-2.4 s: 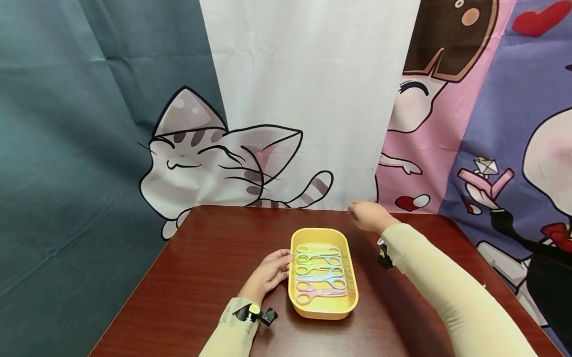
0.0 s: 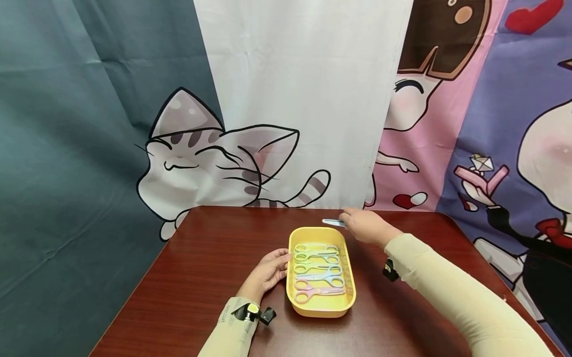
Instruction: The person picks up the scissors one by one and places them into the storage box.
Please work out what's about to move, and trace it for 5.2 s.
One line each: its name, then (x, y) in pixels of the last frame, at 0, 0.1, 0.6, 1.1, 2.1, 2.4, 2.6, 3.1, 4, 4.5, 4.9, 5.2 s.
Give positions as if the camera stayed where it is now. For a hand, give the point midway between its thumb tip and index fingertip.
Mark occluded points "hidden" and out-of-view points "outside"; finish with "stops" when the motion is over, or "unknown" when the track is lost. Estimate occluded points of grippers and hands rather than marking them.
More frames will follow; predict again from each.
blue scissors: (340, 223) (334, 226) (314, 253) (312, 261) (313, 264) (313, 264) (313, 264) (312, 262) (317, 263) stops
right hand: (345, 227) (338, 230) (315, 254) (316, 264) (314, 267) (314, 267) (314, 267) (314, 267) (347, 237) (406, 235) (434, 256) (446, 268)

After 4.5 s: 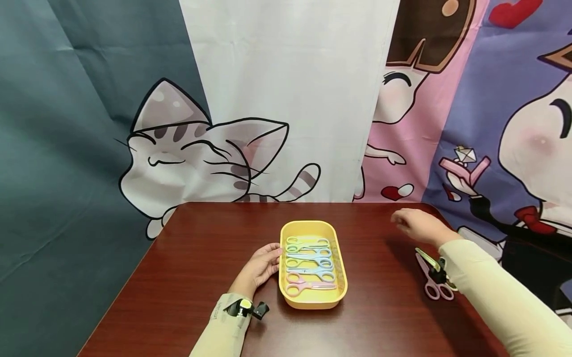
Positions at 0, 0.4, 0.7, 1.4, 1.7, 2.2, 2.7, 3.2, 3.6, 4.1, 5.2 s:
green scissors: (435, 267) (435, 267) (441, 269) (441, 270) (434, 269) (430, 271) (412, 263) (336, 252) (310, 260) (305, 269) (307, 269)
right hand: (394, 227) (421, 246) (432, 257) (438, 262) (433, 263) (431, 269) (412, 259) (345, 255) (324, 265) (318, 274) (319, 264)

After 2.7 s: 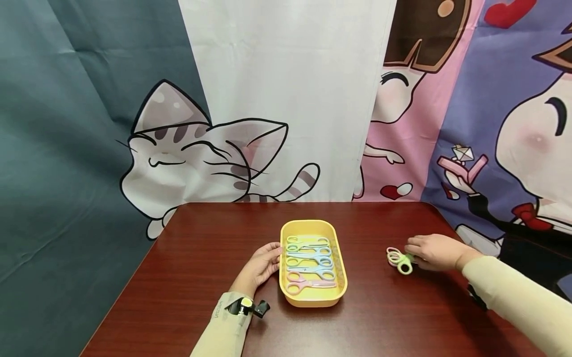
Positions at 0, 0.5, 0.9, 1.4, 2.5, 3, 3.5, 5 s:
green scissors: (411, 261) (336, 250) (310, 259) (305, 267) stops
pink scissors: (400, 256) (400, 256) (400, 256) (400, 256) (400, 256) (400, 256) (400, 256) (420, 264)
right hand: (411, 257) (345, 254) (324, 264) (318, 273) (319, 262) (352, 246) (386, 250) (418, 257)

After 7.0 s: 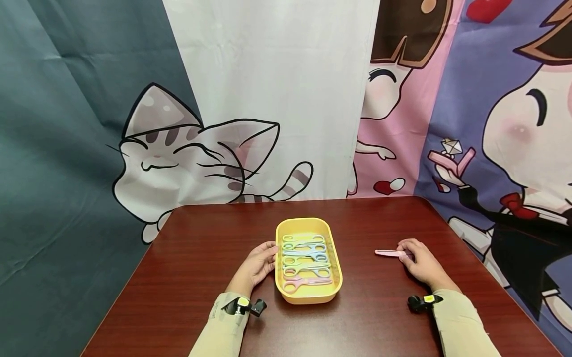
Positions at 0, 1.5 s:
pink scissors: (398, 254) (305, 262)
right hand: (399, 255) (310, 265)

